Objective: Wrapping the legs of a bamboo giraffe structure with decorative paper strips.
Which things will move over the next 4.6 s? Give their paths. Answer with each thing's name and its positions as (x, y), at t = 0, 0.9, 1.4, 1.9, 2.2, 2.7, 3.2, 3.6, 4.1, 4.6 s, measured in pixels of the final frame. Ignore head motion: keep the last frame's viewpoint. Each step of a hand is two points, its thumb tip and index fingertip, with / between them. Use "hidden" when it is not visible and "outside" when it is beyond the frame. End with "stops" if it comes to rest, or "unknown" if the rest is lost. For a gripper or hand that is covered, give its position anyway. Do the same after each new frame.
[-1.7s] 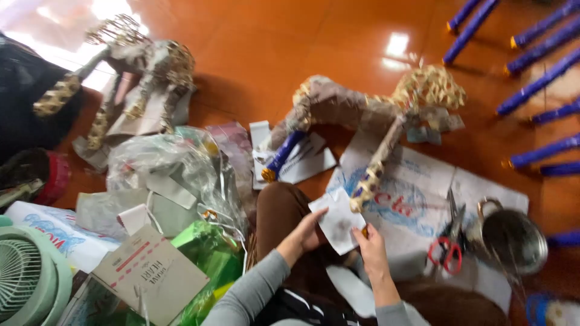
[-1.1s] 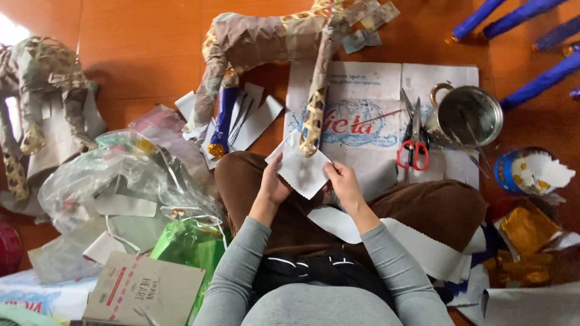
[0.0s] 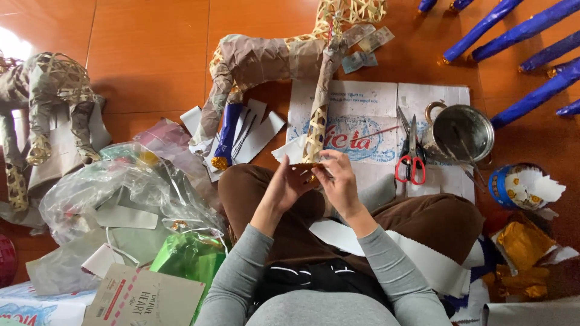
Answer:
gold foil paper square with white back: (297, 158) (303, 160) (308, 160) (308, 163) (311, 166) (313, 167) (314, 173) stops
left hand: (283, 152)/(303, 157) (308, 166)/(302, 162) (309, 165)/(305, 162) (309, 158)/(305, 158) (309, 152)/(306, 153) (305, 148)/(302, 142) (316, 153)/(307, 141) (319, 155)/(300, 137) (322, 161)/(302, 139) (326, 158)/(307, 138)
right hand: (311, 168)/(317, 167) (312, 160)/(317, 147) (313, 161)/(324, 149) (313, 154)/(318, 145) (314, 151)/(319, 141) (311, 152)/(316, 141) (309, 156)/(313, 142) (312, 158)/(309, 139) (309, 148)/(306, 141) (316, 182)/(318, 177)

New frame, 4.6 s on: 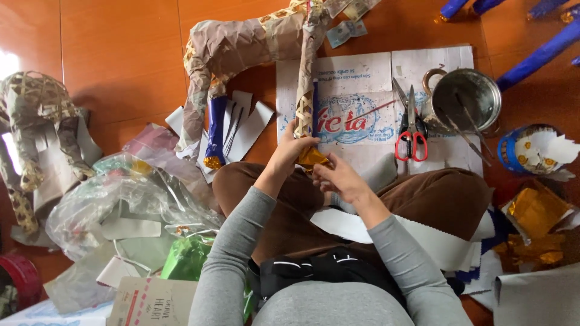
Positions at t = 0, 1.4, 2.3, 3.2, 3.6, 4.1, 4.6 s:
long blue paper strip with white back: (403, 235) (403, 235) (403, 235) (411, 243) (354, 205) (370, 200) (371, 192)
thin glue spreader stick: (471, 124) (471, 124) (471, 124) (471, 124) (471, 124) (471, 124) (425, 119)
left hand: (322, 138)/(300, 117) (322, 136)/(304, 121) (320, 141)/(305, 119) (323, 128)/(288, 107) (311, 175)/(313, 170) (313, 171)/(312, 170) (313, 164)/(311, 156)
right hand: (314, 165)/(316, 159) (331, 147)/(325, 120) (308, 166)/(305, 106) (330, 235)/(325, 206) (350, 192)/(349, 188) (409, 141)/(407, 147) (415, 137)/(422, 129)

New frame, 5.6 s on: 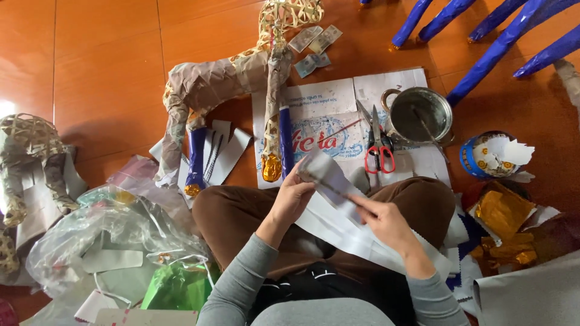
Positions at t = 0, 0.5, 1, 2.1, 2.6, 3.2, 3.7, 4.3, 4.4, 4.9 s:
long blue paper strip with white back: (337, 190) (325, 210) (274, 170) (296, 163) (302, 160) (308, 160) (307, 158) (308, 155) (313, 157) (291, 159)
thin glue spreader stick: (337, 193) (409, 137) (429, 145) stops
left hand: (316, 187)/(310, 154) (311, 190)/(313, 179) (256, 177)/(261, 173) (267, 168)/(256, 160) (271, 170)/(272, 159) (301, 168)/(277, 152) (299, 164)/(274, 152) (294, 163)/(271, 147) (290, 167)/(272, 149) (287, 146)/(277, 140)
right hand: (360, 211)/(347, 196) (395, 158)/(400, 148) (308, 162)/(308, 173) (294, 176)/(301, 167) (294, 174)/(299, 169) (294, 169)/(297, 169) (298, 168)/(299, 171) (303, 165)/(296, 172) (286, 157)/(285, 160) (278, 132)/(274, 147)

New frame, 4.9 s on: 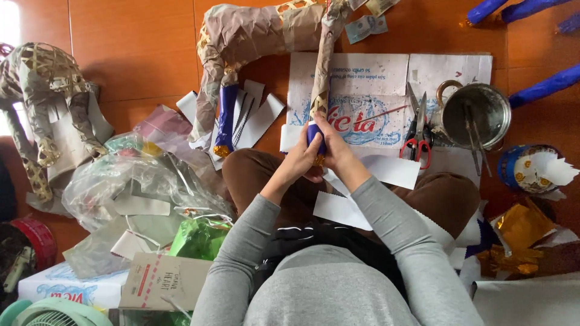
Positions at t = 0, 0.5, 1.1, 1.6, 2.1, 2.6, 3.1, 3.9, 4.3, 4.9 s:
bamboo giraffe frame with paper-wrapped body and blue legs: (283, 32) (293, 31) (282, 34) (282, 39) (269, 36) (278, 33) (280, 32) (282, 38) (280, 33) (278, 35)
long blue paper strip with white back: (340, 154) (302, 133) (297, 132) (288, 132) (335, 42) (336, 112) (340, 116) (298, 104) (353, 78) (325, 109)
left hand: (329, 131)/(315, 117) (295, 135)/(268, 110) (300, 151)/(295, 162) (286, 139)/(288, 136) (365, 88)/(367, 66) (342, 124)/(320, 117) (338, 134)/(320, 119) (290, 73)/(269, 41) (383, 106)/(374, 65) (334, 119)/(312, 103)
right hand: (317, 109)/(308, 123) (321, 111)/(310, 125) (311, 113)/(305, 116) (310, 118)/(300, 120) (313, 141)/(314, 132) (336, 122)/(337, 130) (345, 122)/(335, 126) (315, 105)/(318, 109) (328, 108)/(343, 111) (339, 117)/(331, 129)

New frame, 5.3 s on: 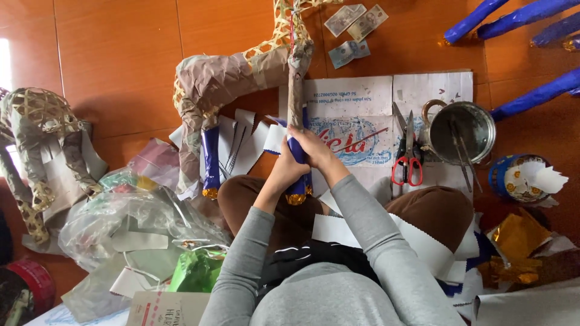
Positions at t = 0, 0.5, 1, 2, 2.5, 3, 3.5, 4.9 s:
bamboo giraffe frame with paper-wrapped body and blue legs: (252, 72) (253, 73) (251, 70) (253, 80) (251, 72) (250, 73) (250, 73) (239, 88)
long blue paper strip with white back: (293, 152) (270, 132) (309, 116) (294, 159) (294, 159) (298, 133) (293, 165) (283, 160)
thin glue spreader stick: (460, 161) (460, 161) (460, 161) (460, 161) (460, 161) (460, 161) (460, 161) (433, 162)
left hand: (310, 167)/(286, 137) (258, 111)/(233, 87) (299, 115)/(272, 90) (304, 134)/(266, 113) (320, 99)/(309, 52) (312, 112)/(292, 105) (307, 125)/(289, 105) (279, 102)/(278, 103)
right hand: (285, 125)/(288, 131) (288, 130)/(290, 135) (304, 125)/(303, 136) (282, 123)/(285, 118) (310, 114)/(312, 104) (309, 113)/(306, 116) (283, 103)/(292, 109) (430, 179)/(431, 170)

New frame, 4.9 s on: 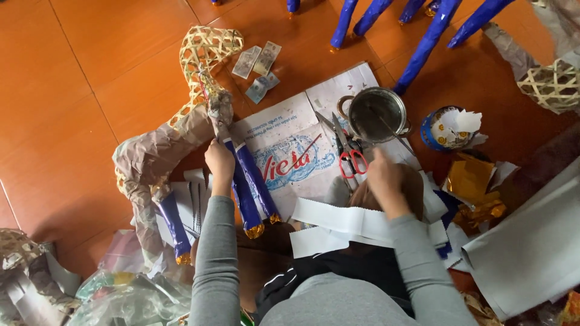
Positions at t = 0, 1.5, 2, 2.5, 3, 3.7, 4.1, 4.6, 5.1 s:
bamboo giraffe frame with paper-wrapped body and blue legs: (179, 143) (186, 132) (186, 132) (182, 127) (192, 126) (185, 134) (190, 131) (143, 92) (199, 121)
long blue paper strip with white back: (243, 192) (229, 188) (242, 209) (231, 200) (233, 174) (230, 196) stops
thin glue spreader stick: (370, 145) (251, 153) (392, 133) (397, 144) stops
left hand: (221, 142)/(221, 143) (200, 146)/(217, 134) (250, 150)/(232, 130) (246, 143)/(239, 117) (253, 138)/(248, 135) (173, 185)/(150, 180) (176, 234)/(160, 231) (176, 220)/(158, 214) (206, 197)/(196, 189)
right hand: (377, 160)/(374, 152) (270, 164)/(263, 157) (395, 162)/(397, 151) (260, 172)/(258, 172) (243, 198)/(249, 187) (238, 189)/(253, 173) (240, 192)/(251, 169) (258, 209)/(261, 162) (276, 188)/(279, 168)

